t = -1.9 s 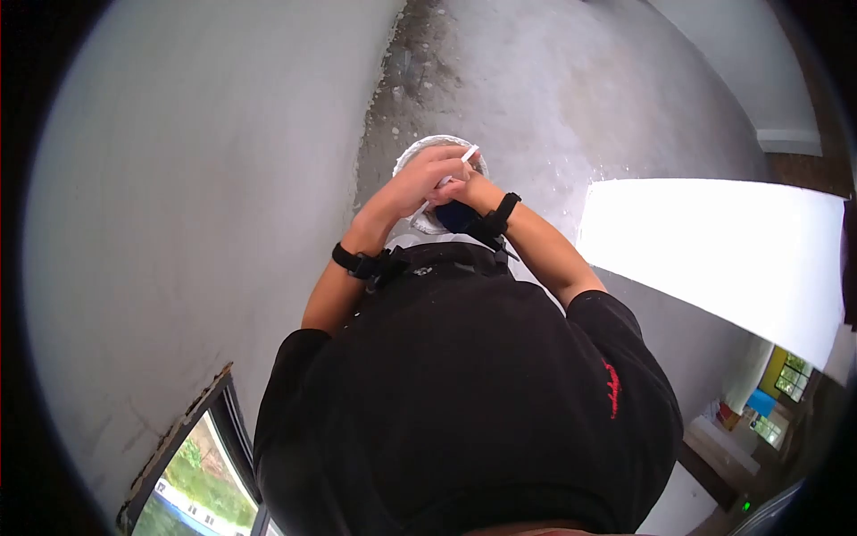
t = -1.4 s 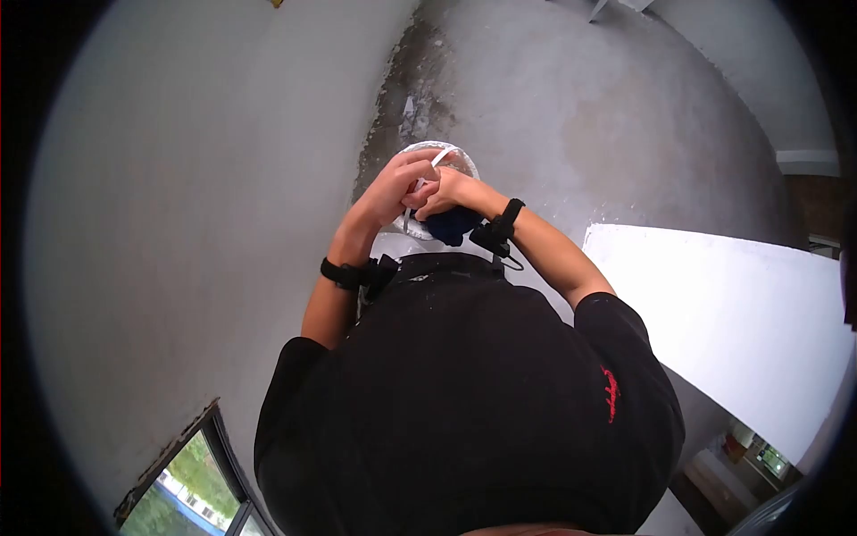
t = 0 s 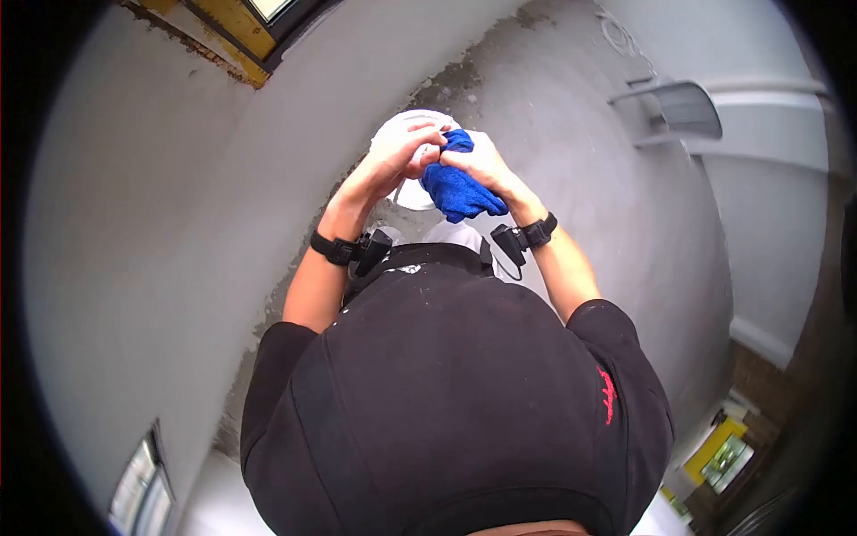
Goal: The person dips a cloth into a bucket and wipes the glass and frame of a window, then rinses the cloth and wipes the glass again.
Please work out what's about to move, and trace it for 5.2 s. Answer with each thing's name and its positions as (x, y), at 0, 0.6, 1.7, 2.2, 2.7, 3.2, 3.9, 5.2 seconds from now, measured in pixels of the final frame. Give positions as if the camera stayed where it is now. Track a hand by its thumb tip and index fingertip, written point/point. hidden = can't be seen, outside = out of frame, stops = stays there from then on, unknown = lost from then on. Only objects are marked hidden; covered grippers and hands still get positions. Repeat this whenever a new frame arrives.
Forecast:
white plastic bucket: (415, 163) (464, 141) (383, 185) (338, 185) (369, 193) (354, 218) (362, 214) (418, 173)
blue cloth: (458, 185) (490, 96) (385, 138) (392, 138) (466, 55) (467, 39) (471, 33) (398, 85)
left hand: (440, 142)/(451, 136) (470, 97)/(457, 91) (365, 128)/(368, 119) (354, 132)/(354, 138) (358, 171)/(354, 183) (334, 196)/(333, 205) (333, 192)/(338, 200) (432, 136)/(372, 109)
right hand: (443, 159)/(440, 153) (514, 43)/(471, 64) (385, 103)/(358, 117) (381, 116)/(358, 91) (458, 16)/(463, 24) (466, 14)/(458, 16) outside/(469, 0) (414, 33)/(391, 41)

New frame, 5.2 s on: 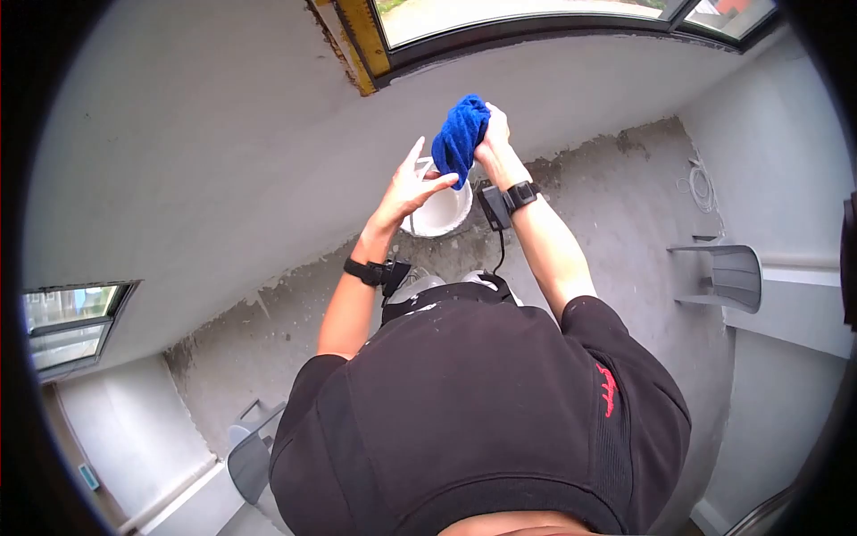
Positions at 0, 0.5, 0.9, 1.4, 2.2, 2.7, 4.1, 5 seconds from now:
white plastic bucket: (437, 204) (430, 206) (457, 204) (488, 202) (465, 178) (369, 182) (472, 110) (423, 137)
blue cloth: (459, 138) (446, 145) (461, 147) (515, 157) (637, 59) hidden hidden hidden
left hand: (455, 178)/(428, 144) (450, 175)/(444, 168) (467, 177)/(457, 159) (518, 188)/(512, 164) (460, 172)/(467, 157) (373, 167)/(380, 159) (445, 97)/(450, 96) (403, 122)/(408, 121)
right hand: (487, 103)/(467, 102) (479, 113)/(448, 115) (503, 120)/(469, 119) (546, 156)/(502, 157) (642, 59)/(650, 49) unknown

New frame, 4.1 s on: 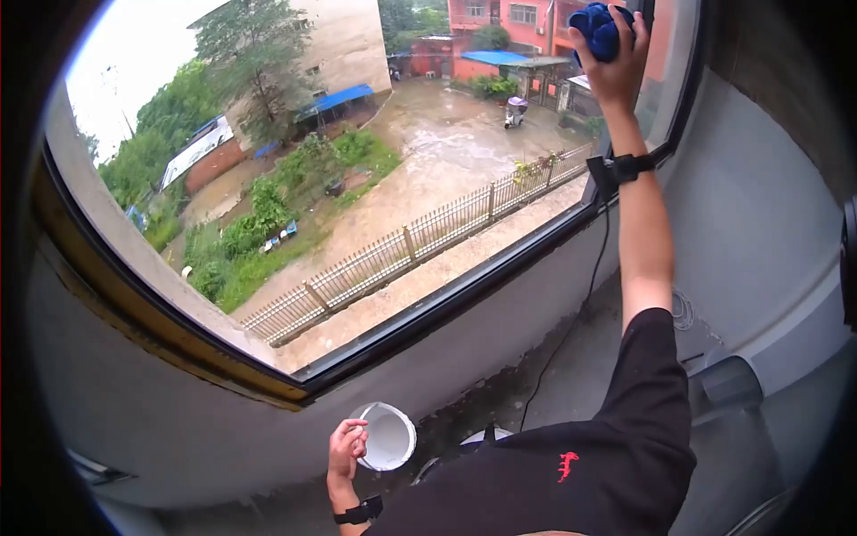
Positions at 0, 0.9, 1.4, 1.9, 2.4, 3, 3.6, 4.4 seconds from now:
white plastic bucket: (384, 437) (351, 455) (391, 433) (394, 428) (375, 442) (337, 486) (372, 463) (395, 446)
blue cloth: (600, 32) (156, 127) outside (486, 23) (304, 163) (179, 327) (340, 229) (609, 131)
left hand: (357, 431)/(363, 424) (331, 443)/(336, 440) (374, 424)/(377, 420) (381, 417)/(383, 415) (360, 435)/(363, 431) (340, 478)/(342, 473) (358, 445)/(356, 449) (373, 430)/(373, 434)
right hand: (571, 33)/(613, 10) (176, 190)/(134, 161) outside (452, 54)/(496, 3) (283, 202)/(303, 148) (179, 360)/(167, 324) (342, 244)/(334, 231) (599, 122)/(621, 120)

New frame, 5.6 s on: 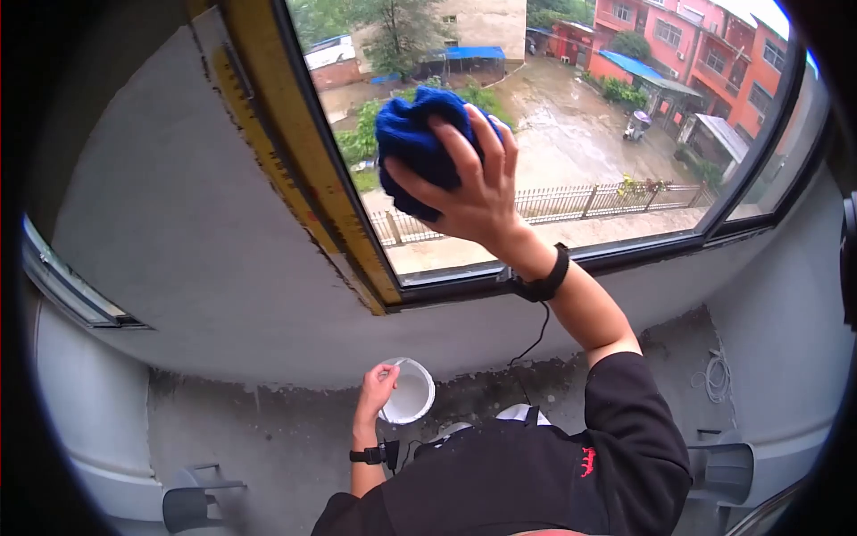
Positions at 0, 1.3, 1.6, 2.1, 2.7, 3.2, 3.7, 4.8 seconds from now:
white plastic bucket: (404, 390) (468, 368) (427, 372) (389, 384) (445, 370) (459, 361) (453, 377) (393, 397)
blue cloth: (428, 147) (721, 154) (650, 116) (387, 216) (607, 206) (721, 211) (691, 227) (424, 271)
left hand: (396, 367)/(396, 372) (462, 346)/(455, 348) (427, 349)/(421, 350) (386, 364)/(383, 369) (426, 351)/(421, 349) (427, 335)/(428, 336) (401, 349)/(406, 353) (364, 373)/(372, 376)
right hand: (411, 182)/(391, 164) (715, 146)/(734, 140) (615, 115)/(659, 97) (366, 248)/(352, 233) (594, 217)/(604, 211) (718, 203)/(732, 214) (694, 218)/(704, 232) (417, 291)/(407, 291)

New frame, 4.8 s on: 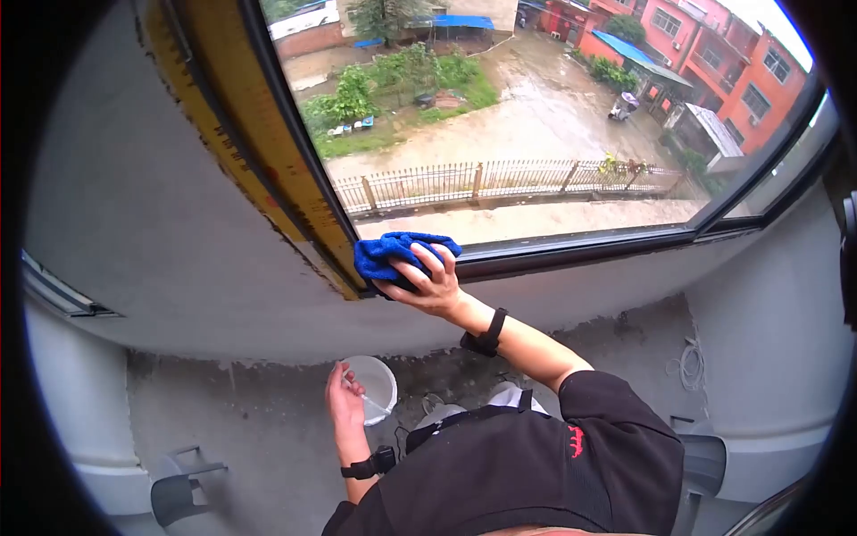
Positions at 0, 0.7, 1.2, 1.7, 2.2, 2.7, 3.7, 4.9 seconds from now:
white plastic bucket: (367, 389) (478, 343) (520, 338) (483, 349) (428, 375) (418, 382) (467, 363) (458, 364)
blue cloth: (400, 259) (679, 231) (721, 217) (767, 161) (717, 95) (523, 133) (754, 167) (606, 178)
left hand: (335, 364)/(344, 366) (445, 317)/(447, 326) (496, 306)/(495, 315) (455, 320)/(459, 330) (403, 342)/(407, 352) (389, 349)/(394, 361) (444, 330)/(446, 341) (434, 337)/(438, 345)
right hand: (393, 281)/(382, 283) (661, 235)/(683, 228) (715, 212)/(732, 219) (761, 151)/(780, 167) (678, 96)/(735, 93) (504, 168)/(502, 147) (761, 154)/(767, 173) (592, 197)/(595, 197)

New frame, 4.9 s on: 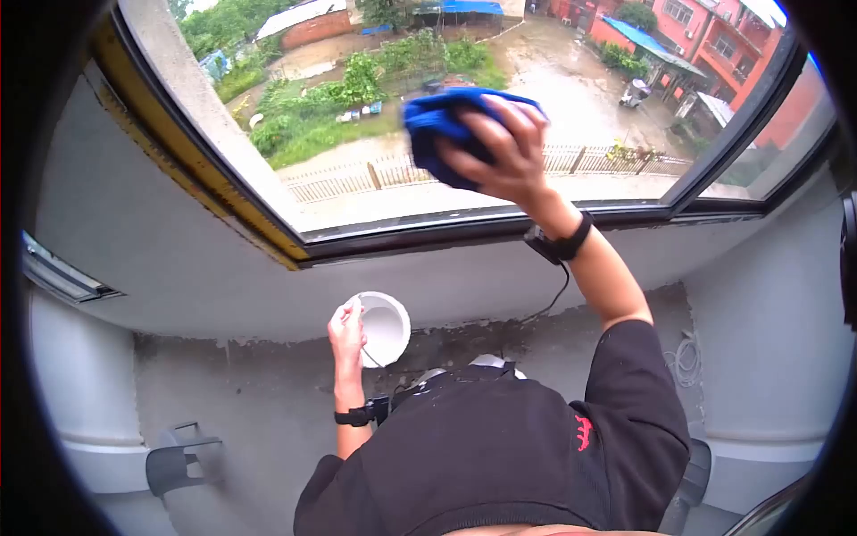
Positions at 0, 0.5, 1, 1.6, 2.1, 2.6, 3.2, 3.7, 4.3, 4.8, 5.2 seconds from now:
white plastic bucket: (378, 330) (398, 325) (381, 327) (363, 357) (386, 332) (391, 317) (374, 331) (374, 332) (394, 331) (397, 336) hidden
blue cloth: (463, 134) (681, 176) (631, 87) (314, 207) (535, 207) (706, 168) outside (311, 144) (735, 78) (721, 113) hidden
left hand: (354, 302)/(360, 310) (372, 293)/(383, 305) (345, 305)/(374, 305) (319, 344)/(362, 336) (351, 305)/(380, 303) (367, 283)/(390, 311) (354, 302)/(373, 318) (362, 306)/(376, 314) (377, 307)/(387, 316) (384, 306)/(393, 316) unknown
right hand: (456, 156)/(441, 153) (674, 169)/(698, 176) (603, 81)/(654, 85) (315, 226)/(297, 222) (526, 212)/(530, 205) (700, 162)/(723, 168) (465, 10)/outside (308, 168)/(284, 160) (739, 48)/(773, 62) (750, 87)/(776, 96) unknown

